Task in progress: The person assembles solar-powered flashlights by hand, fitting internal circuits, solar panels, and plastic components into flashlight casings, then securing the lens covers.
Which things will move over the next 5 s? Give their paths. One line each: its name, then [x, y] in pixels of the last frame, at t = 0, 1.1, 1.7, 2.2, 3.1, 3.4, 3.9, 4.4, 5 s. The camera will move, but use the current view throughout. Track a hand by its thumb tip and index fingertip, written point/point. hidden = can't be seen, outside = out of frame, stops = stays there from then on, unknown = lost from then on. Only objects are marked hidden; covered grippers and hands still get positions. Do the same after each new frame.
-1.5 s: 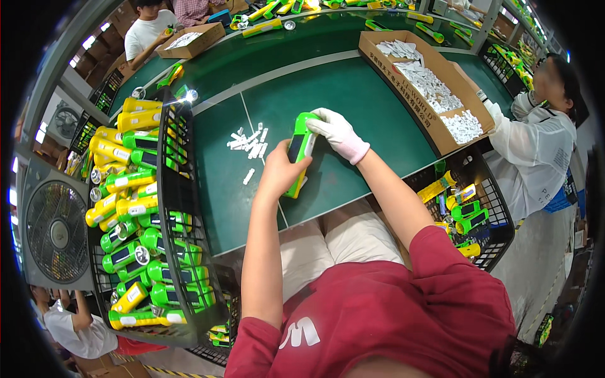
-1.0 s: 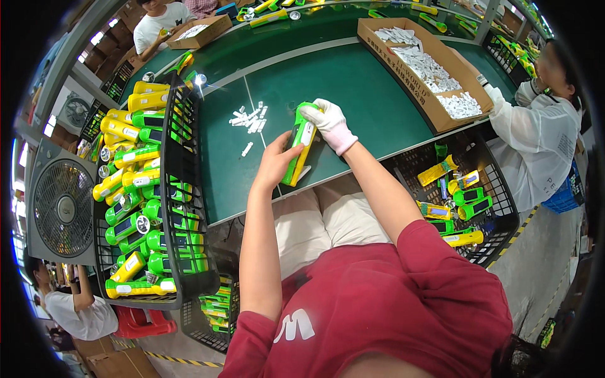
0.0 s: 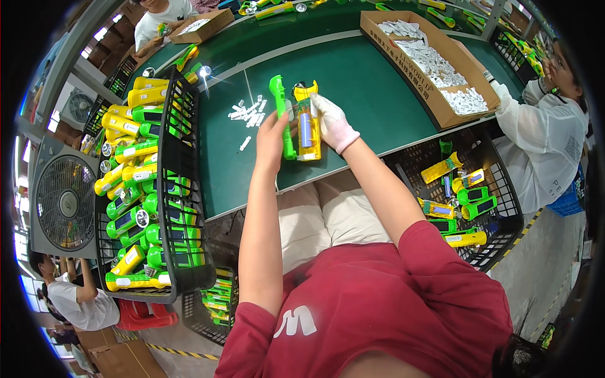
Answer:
green and yellow solar flashlight: [299, 123] [301, 125] [302, 125] [301, 125] [303, 116] [304, 111] [307, 115] [312, 115] [299, 83]
left hand: [287, 114]/[287, 110] [306, 165]/[305, 152] [314, 171]/[315, 154] [291, 159]/[276, 149] [308, 138]/[287, 118] [318, 138]/[298, 115] [323, 143]/[301, 120] [325, 148]/[307, 116] [309, 110]/[286, 96]
right hand: [313, 95]/[302, 93] [320, 91]/[304, 93] [319, 92]/[304, 94] [319, 91]/[303, 94] [319, 92]/[305, 93] [318, 92]/[307, 94] [317, 93]/[305, 96] [313, 91]/[303, 98] [312, 54]/[291, 75]

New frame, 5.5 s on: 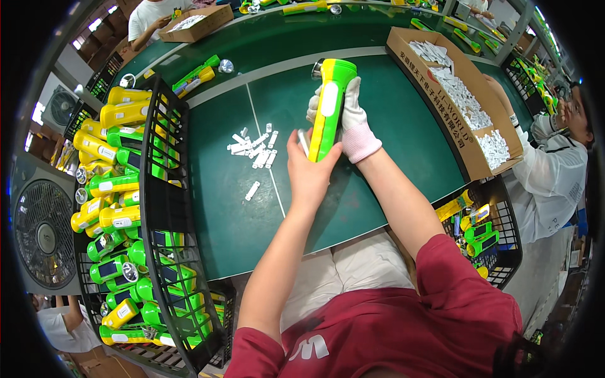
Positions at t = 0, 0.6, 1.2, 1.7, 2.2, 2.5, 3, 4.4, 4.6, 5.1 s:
green and yellow solar flashlight: [329, 109] [342, 113] [330, 117] [299, 124] [269, 128] [283, 128] [307, 127] [318, 127] [320, 128] [314, 133]
small white switch slider: hidden hidden hidden [323, 185] [310, 175] [313, 126] [311, 112] hidden hidden hidden
left hand: [338, 145]/[296, 132] [343, 154]/[325, 124] [324, 158]/[307, 130] [309, 137]/[293, 136] [274, 133]/[266, 139] [288, 134]/[277, 139] [316, 139]/[295, 137] [328, 145]/[306, 138] [328, 145]/[308, 138] [323, 142]/[305, 141]
right hand: [359, 77]/[319, 93] [378, 82]/[335, 89] [327, 100]/[315, 89] [320, 102]/[318, 110] [318, 176]/[319, 170] [318, 125]/[318, 125] [315, 112]/[313, 108] [317, 107]/[314, 95] [319, 105]/[316, 99] [314, 108]/[310, 105]

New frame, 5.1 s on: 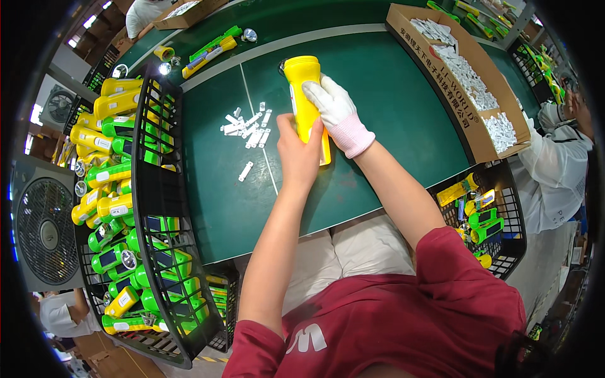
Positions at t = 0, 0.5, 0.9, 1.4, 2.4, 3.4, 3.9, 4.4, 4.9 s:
green and yellow solar flashlight: [308, 110] [310, 111] [268, 105] [268, 103] [324, 98] [296, 13] [300, 17] [296, 13] [311, 9]
green and yellow solar flashlight: [211, 51] [211, 51] [211, 51] [211, 51] [211, 51] [211, 51] [211, 51] [211, 51] [221, 41]
left hand: [318, 119]/[298, 118] [316, 120]/[300, 118] [260, 113]/[271, 100] [249, 112]/[283, 98] [311, 115]/[313, 96] [366, 161]/[369, 138] [368, 161]/[370, 140] [366, 162]/[371, 142] [374, 165]/[375, 148]
right hand: [306, 84]/[303, 82] [307, 83]/[310, 82] [284, 124]/[286, 115] [322, 181]/[321, 181] [326, 141]/[340, 121] [307, 12]/[308, 18] [309, 14]/[309, 20] [303, 6]/[317, 5] [246, 52]/[238, 31]

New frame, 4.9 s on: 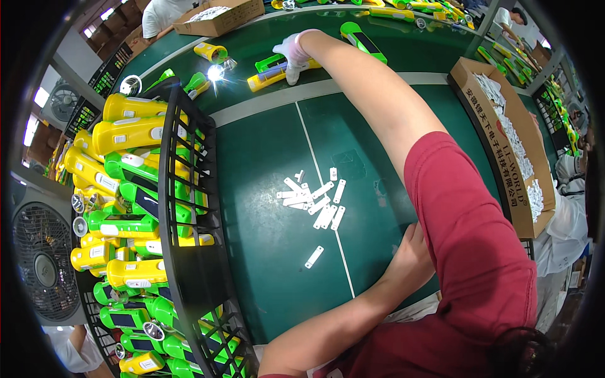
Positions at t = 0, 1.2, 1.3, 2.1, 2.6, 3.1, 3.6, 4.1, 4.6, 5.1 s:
green and yellow solar flashlight: [282, 70] [438, 214] [453, 233] [451, 220] [435, 224] [431, 226] [442, 224] [444, 231] [455, 246] [460, 256]
left hand: [442, 252]/[446, 235] [385, 187]/[404, 181] [379, 182]/[406, 177] [381, 170]/[402, 167] [374, 165]/[389, 158] [388, 173]/[400, 165] [421, 197]/[416, 186] [423, 197]/[417, 188] [426, 228]/[428, 209] [428, 258]/[437, 237]
right hand: [292, 82]/[280, 53] [394, 148]/[384, 132] [405, 160]/[397, 149] [402, 204]/[419, 176] [410, 211]/[428, 175] [398, 219]/[419, 178] [403, 231]/[428, 184] [416, 226]/[431, 182] [443, 183]/[430, 176] [440, 160]/[428, 164]

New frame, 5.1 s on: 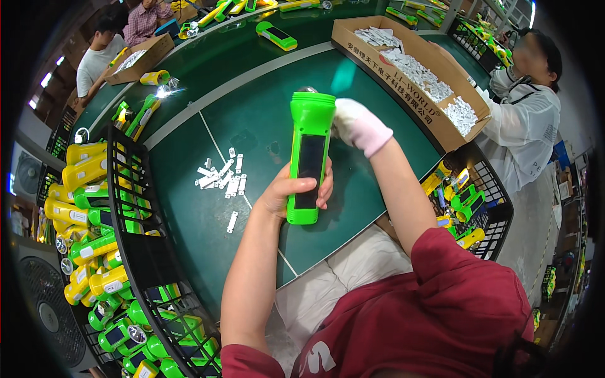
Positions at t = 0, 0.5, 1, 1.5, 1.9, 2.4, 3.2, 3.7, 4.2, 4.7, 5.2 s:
green and yellow solar flashlight: [308, 158] [315, 154] [298, 145] [300, 144] [300, 142] [296, 141] [301, 140] [299, 146] [289, 145] [279, 142] [291, 154]
white oval side cover: hidden hidden hidden hidden hidden [366, 84] [303, 126] [295, 131] [279, 130] [259, 128] hidden
left hand: [312, 184]/[329, 169] [336, 174]/[335, 158] [312, 159]/[314, 146] [313, 162]/[313, 148] [312, 157]/[315, 145] [296, 144]/[309, 142] [307, 145]/[308, 134] [299, 138]/[308, 140] [285, 137]/[301, 145] [268, 136]/[293, 128] [279, 140]/[299, 135]
right hand: [316, 107]/[310, 115] [300, 127]/[324, 93] [370, 100]/[369, 95] [404, 57]/[400, 52] [398, 47]/[399, 48] [365, 69]/[362, 79] [303, 120]/[305, 125] [298, 114]/[301, 92] [289, 113]/[299, 80] [426, 83]/[422, 82] [418, 83]/[417, 82]

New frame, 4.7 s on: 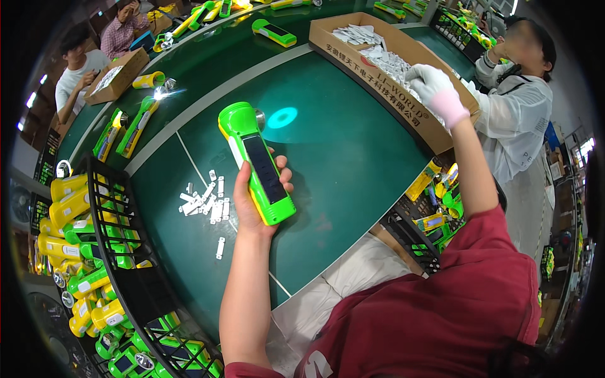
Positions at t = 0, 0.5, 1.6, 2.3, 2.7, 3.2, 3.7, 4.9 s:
green and yellow solar flashlight: [257, 164] [271, 175] [289, 187] [289, 188] [285, 181] [276, 179] stops
left hand: [244, 160]/[271, 147] [257, 162]/[278, 154] [292, 173]/[302, 165] [297, 176]/[305, 157] [282, 166]/[295, 152] [269, 163]/[282, 150] [274, 164]/[285, 153] [274, 165]/[283, 149]
right hand: [412, 83]/[407, 81] [402, 80]/[401, 78] [412, 66]/[415, 67] [307, 136]/[288, 121] [308, 129]/[295, 121] [302, 150]/[298, 143] [302, 148]/[297, 145] [300, 136]/[297, 125]

